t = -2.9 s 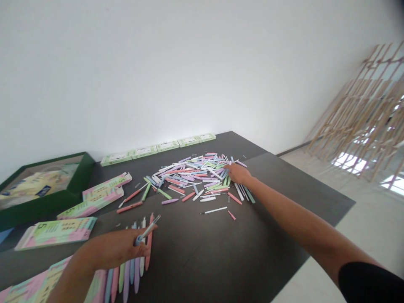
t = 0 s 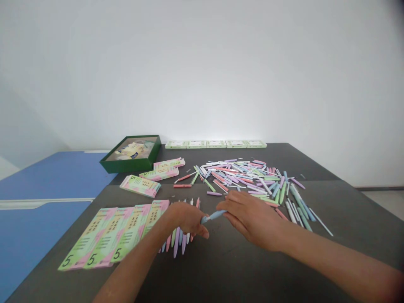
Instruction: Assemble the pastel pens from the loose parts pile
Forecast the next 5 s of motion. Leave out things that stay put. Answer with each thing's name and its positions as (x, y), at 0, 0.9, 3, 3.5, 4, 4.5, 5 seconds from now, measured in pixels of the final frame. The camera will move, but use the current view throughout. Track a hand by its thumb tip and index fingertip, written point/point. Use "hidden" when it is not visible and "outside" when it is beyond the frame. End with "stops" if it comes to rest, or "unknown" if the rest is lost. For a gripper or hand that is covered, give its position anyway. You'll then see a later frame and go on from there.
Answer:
light blue tapered pen grip: (217, 215) (213, 221) (219, 217) (220, 224) (224, 220) (235, 217) (240, 217)
left hand: (201, 236)/(202, 236) (207, 245)/(205, 237) unknown
right hand: (228, 216)/(220, 214) (223, 225)/(215, 222) (218, 219)/(213, 217) (216, 229)/(212, 222) (223, 224)/(218, 219) (239, 220)/(231, 213) (247, 221)/(236, 214)

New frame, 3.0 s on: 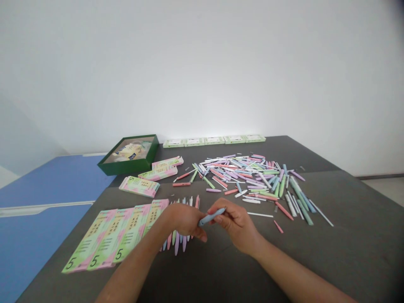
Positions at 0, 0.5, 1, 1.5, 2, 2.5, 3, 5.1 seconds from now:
light blue tapered pen grip: (217, 214) (217, 221) (222, 217) (231, 214) (236, 214) (245, 210) (235, 216) (234, 212)
white ink refill: hidden hidden hidden (209, 221) (212, 221) (214, 220) (215, 218) (221, 211)
right hand: (215, 217)/(210, 215) (214, 226)/(209, 219) (220, 221)/(215, 216) (235, 217)/(227, 210) (243, 217)/(232, 211) (253, 212)/(241, 204) (224, 218)/(220, 210) (223, 211)/(221, 212)

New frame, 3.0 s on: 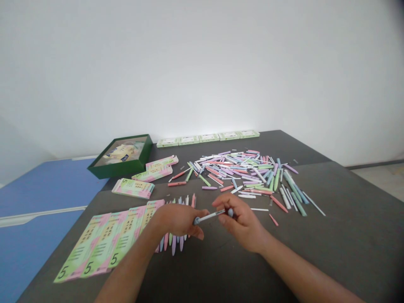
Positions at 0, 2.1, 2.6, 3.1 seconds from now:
white ink refill: (211, 215) (218, 208) stops

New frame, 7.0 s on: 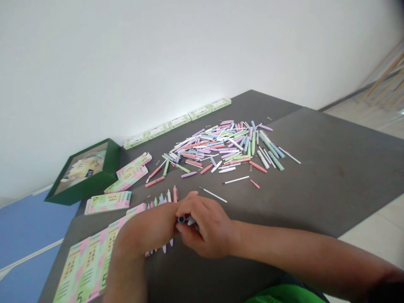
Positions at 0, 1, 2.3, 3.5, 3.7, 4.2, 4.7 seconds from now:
light blue pen barrel: (182, 220) (180, 198) (180, 201) (176, 204) stops
light blue tapered pen grip: (191, 221) (198, 193) (203, 195) (204, 198) (206, 192) (208, 189) (207, 189)
small blue pen clicker: hidden hidden hidden (192, 193) (195, 186) (200, 183) (199, 185)
left hand: (184, 225)/(196, 220) (181, 207)/(177, 180) (179, 214)/(180, 191) (178, 217)/(179, 193) (179, 217)/(179, 194) (178, 219)/(181, 195) (177, 219)/(181, 197)
right hand: (182, 228)/(179, 222) (193, 196)/(187, 195) (195, 186)/(191, 190) (193, 193)/(192, 192) (197, 187)/(190, 181) (199, 180)/(195, 176) (198, 181)/(194, 179)

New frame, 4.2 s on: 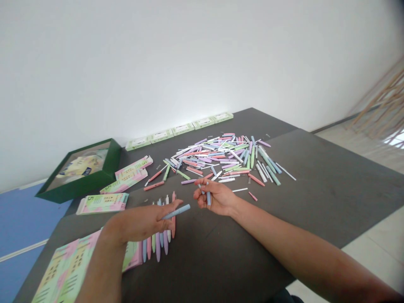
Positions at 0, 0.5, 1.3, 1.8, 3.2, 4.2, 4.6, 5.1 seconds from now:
light blue pen barrel: (177, 211) (176, 212) (176, 214) (177, 216) (190, 223) (192, 224) stops
light blue tapered pen grip: (209, 197) (208, 197) (207, 196) (207, 195) (205, 198) (204, 204) stops
small blue pen clicker: (201, 190) (201, 192) (199, 194) (201, 194) (198, 196) (192, 203) (192, 206) (192, 207)
left hand: (178, 224)/(181, 201) (178, 225)/(181, 203) (177, 226)/(181, 205) (176, 227)/(181, 207) (186, 236)/(192, 219) (189, 237)/(196, 218) (188, 239)/(196, 218) (187, 241)/(194, 224)
right hand: (201, 187)/(197, 183) (200, 188)/(196, 186) (200, 189)/(197, 186) (201, 187)/(199, 184) (197, 190)/(197, 187) (193, 199)/(191, 196) (193, 198)/(192, 199) (193, 199)/(193, 199)

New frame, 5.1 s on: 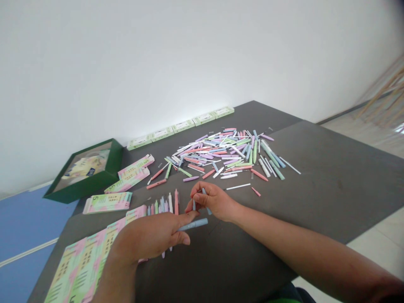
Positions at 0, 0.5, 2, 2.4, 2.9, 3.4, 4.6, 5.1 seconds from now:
light blue pen barrel: (194, 224) (193, 225) (188, 225) (188, 226) (188, 226) (188, 225) (188, 205) (183, 206)
small blue pen clicker: (194, 205) (195, 207) (190, 207) (191, 208) (191, 209) (191, 209) (171, 260) (171, 260)
left hand: (190, 238)/(197, 221) (190, 239)/(198, 220) (184, 240)/(191, 217) (185, 240)/(192, 220) (186, 241)/(192, 223) (186, 241)/(191, 228) (189, 213)/(186, 190) (183, 217)/(184, 192)
right hand: (195, 196)/(195, 197) (195, 197)/(197, 199) (192, 201)/(193, 202) (192, 200)/(195, 201) (191, 201)/(195, 203) (191, 201)/(197, 202) (199, 187)/(201, 188) (197, 227)/(193, 229)

